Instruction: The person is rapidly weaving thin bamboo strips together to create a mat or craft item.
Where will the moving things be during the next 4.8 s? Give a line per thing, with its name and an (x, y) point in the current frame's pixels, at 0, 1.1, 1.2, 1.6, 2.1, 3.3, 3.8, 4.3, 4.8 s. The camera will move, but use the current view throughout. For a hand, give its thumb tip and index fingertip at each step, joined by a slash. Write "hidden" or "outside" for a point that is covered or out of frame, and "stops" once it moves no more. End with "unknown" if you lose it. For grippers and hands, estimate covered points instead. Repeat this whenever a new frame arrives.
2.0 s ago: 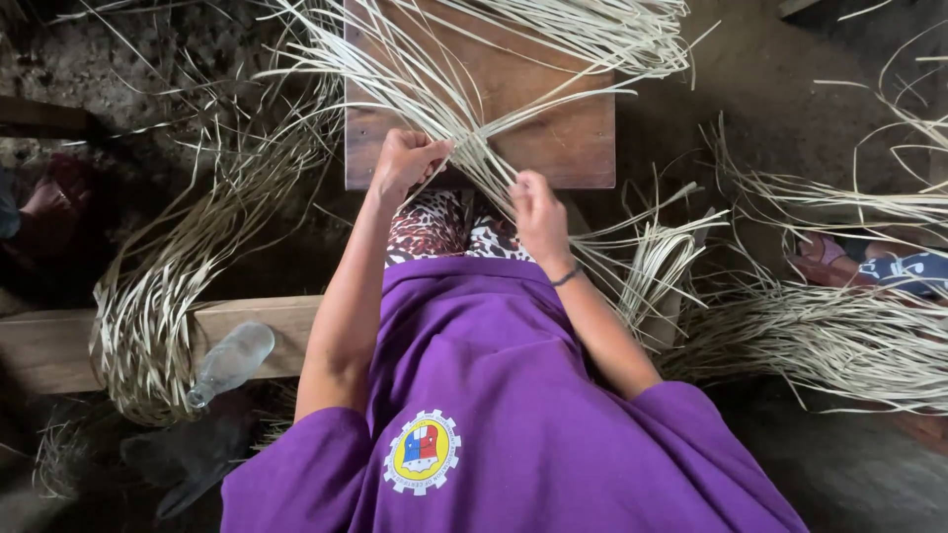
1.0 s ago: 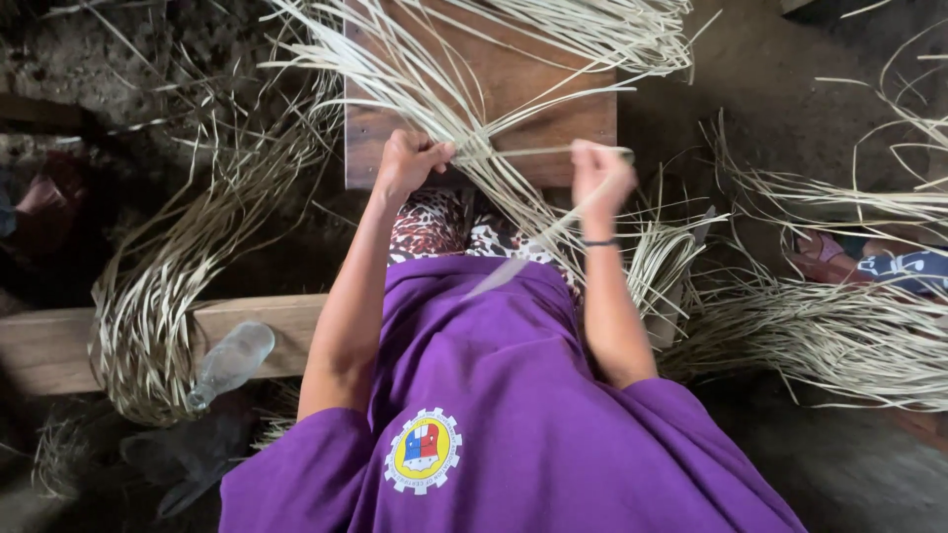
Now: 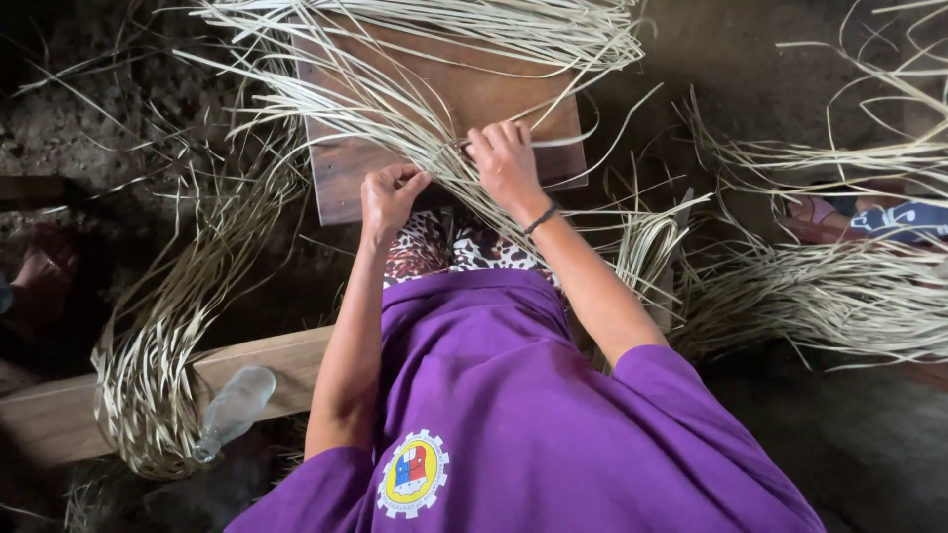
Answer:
single thin bamboo strip: hidden hidden hidden hidden hidden (661, 18) (586, 72) (528, 114) (388, 138)
left hand: (424, 178)/(419, 174) (416, 182)/(416, 184) (415, 183)/(414, 183) (412, 184)/(409, 179) (408, 184)/(407, 180) (445, 39)/outside (374, 32)/outside (420, 117)/(431, 100) (184, 165)/(181, 153)
right hand: (468, 144)/(471, 135) (556, 47)/(556, 53) (538, 51)/(553, 63) (582, 8)/(583, 10) (577, 4)/(579, 5) (676, 71)/(671, 77) (798, 95)/(805, 99) (546, 149)/(533, 155) (580, 119)/(574, 114)

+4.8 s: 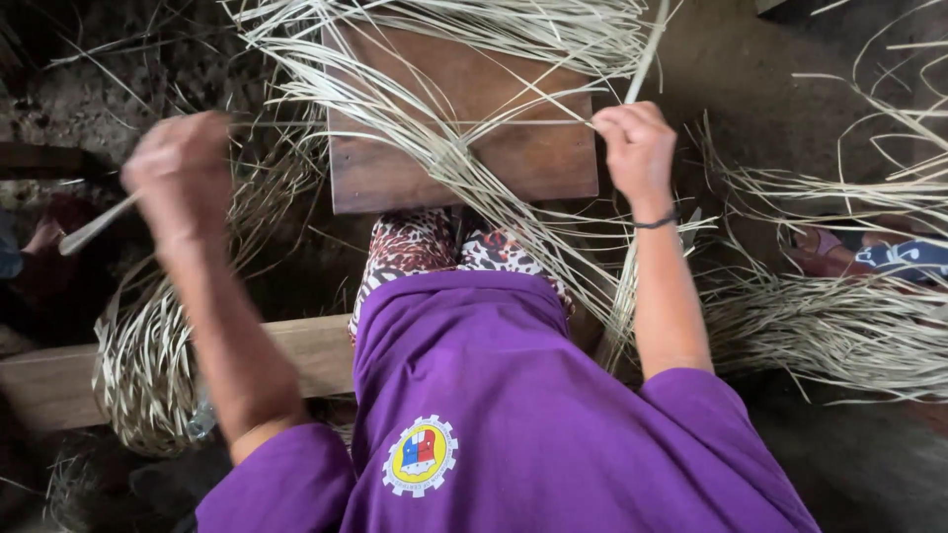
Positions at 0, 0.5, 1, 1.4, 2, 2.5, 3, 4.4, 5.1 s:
partly woven bamboo strip piece: (452, 160) (452, 160) (441, 152) stops
single thin bamboo strip: (415, 123) (402, 152) (432, 153) (432, 153) (431, 152) (421, 160) (422, 159) (408, 151) (409, 154)
left hand: (213, 128)/(211, 115) (305, 161)/(320, 178) (419, 175)/(421, 169) (419, 167)/(422, 169) (416, 169)/(420, 167) (418, 170)/(423, 170) (417, 169)/(423, 171) (413, 176)/(420, 169) (424, 167)/(426, 162)
right hand: (603, 124)/(598, 118) (484, 160)/(481, 164) (453, 134)/(447, 127) (451, 133)/(448, 131) (478, 138)/(454, 115) (421, 163)/(418, 162) (465, 155)/(434, 142) (424, 154)/(422, 148) (432, 151)/(421, 146)

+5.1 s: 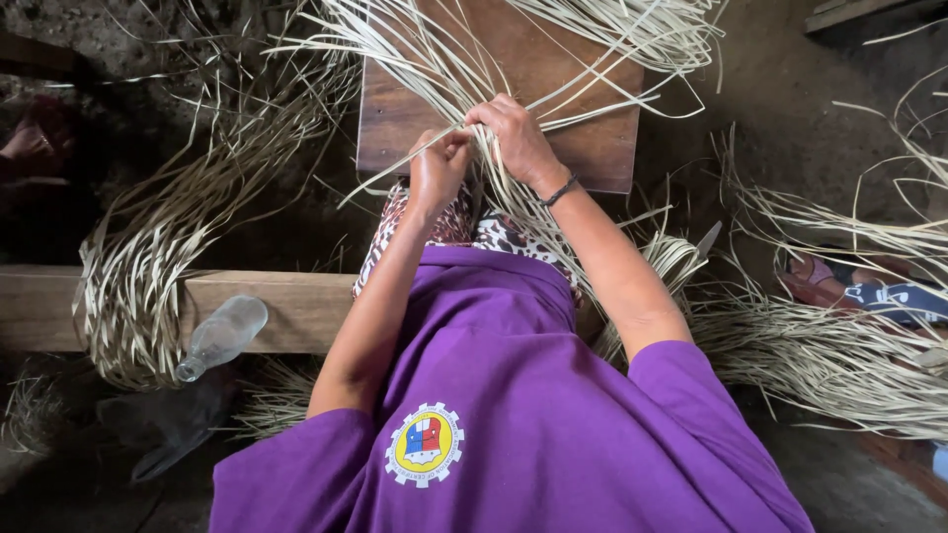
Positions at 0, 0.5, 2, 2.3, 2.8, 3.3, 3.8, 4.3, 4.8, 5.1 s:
single thin bamboo strip: (452, 130) (455, 132) (465, 173) (461, 168) (465, 174) (463, 171) (460, 172) (468, 173) (467, 170) (472, 178)
right hand: (480, 133)/(470, 125) (471, 131)/(475, 130) (468, 143)/(470, 141) (482, 155)/(477, 154) (483, 138)/(474, 133) (478, 142)/(476, 147) (495, 134)/(482, 134) (482, 135)/(475, 123) (498, 141)/(487, 146) (495, 122)/(481, 127)

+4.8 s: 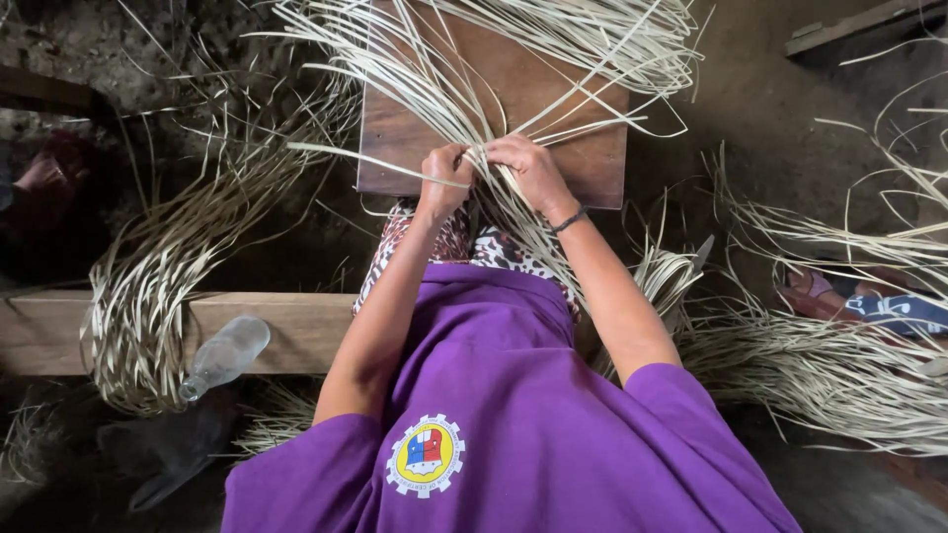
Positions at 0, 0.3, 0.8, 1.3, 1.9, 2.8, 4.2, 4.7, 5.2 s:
left hand: (468, 151)/(471, 155) (469, 164)/(474, 159) (475, 157)/(478, 151) (474, 163)/(477, 155) (475, 165)/(476, 154) (482, 160)/(486, 152) (485, 160)/(483, 147) (484, 148)/(473, 154) (491, 145)/(472, 157)
right hand: (494, 157)/(484, 162) (491, 139)/(477, 144) (497, 155)/(492, 154) (498, 138)/(490, 141) (494, 154)/(497, 160) (461, 208)/(470, 141) outside (474, 233)/(497, 143) (627, 238)/(650, 225)

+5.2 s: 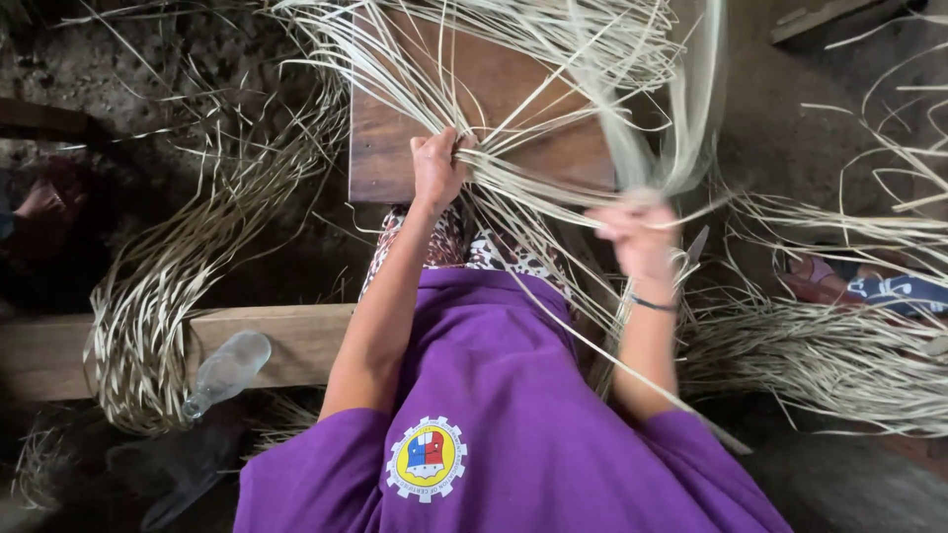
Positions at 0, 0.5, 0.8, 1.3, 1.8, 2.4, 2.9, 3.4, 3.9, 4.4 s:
left hand: (475, 140)/(457, 153) (480, 156)/(473, 144) (469, 165)/(467, 154) (409, 86)/(406, 69) (453, 169)/(433, 196) (393, 64)/(418, 77) (341, 9)/outside (451, 149)/(443, 118) (437, 156)/(451, 124) (497, 184)/(493, 136)
right hand: (614, 221)/(636, 206) (781, 255)/(819, 248) (471, 221)/(471, 190) (481, 204)/(476, 175) (478, 204)/(477, 177) (475, 208)/(477, 181) (471, 206)/(478, 175) (693, 118)/(677, 129) (681, 85)/(677, 82) (627, 29)/(617, 29)

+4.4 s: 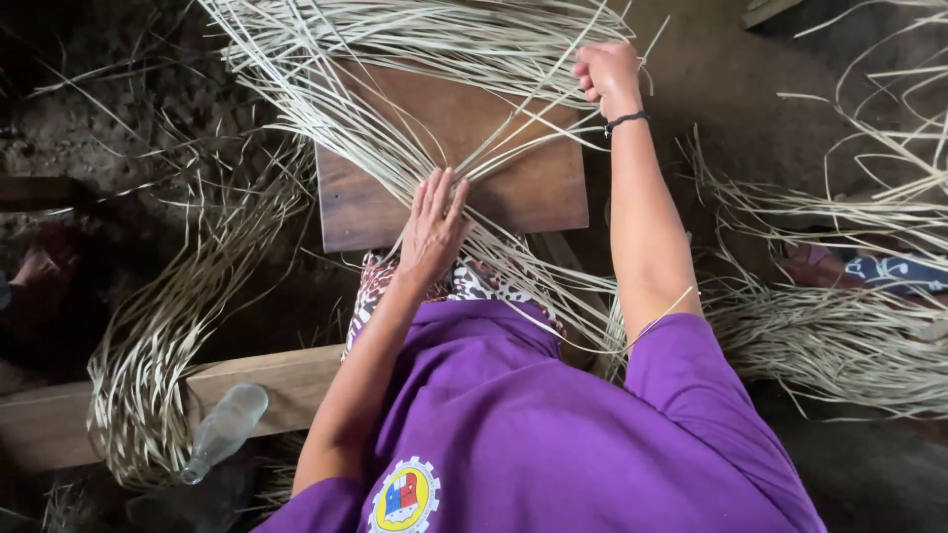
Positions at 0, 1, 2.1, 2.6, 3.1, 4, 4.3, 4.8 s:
single thin bamboo strip: hidden hidden (811, 174) (466, 225) (368, 245) (383, 215) (390, 205) (420, 201)
left hand: (473, 220)/(463, 176) (470, 223)/(463, 187) (485, 231)/(479, 197) (440, 245)/(439, 235) (170, 342)/(172, 346) (195, 310)/(190, 299) (287, 205)/(297, 205) (408, 221)/(416, 229)
right hand: (584, 54)/(574, 55) (623, 57)/(595, 67) (842, 111)/(829, 114) (464, 231)/(462, 229) (520, 173)/(517, 175) (571, 131)/(567, 125) (474, 176)/(471, 175) (440, 177)/(437, 176)

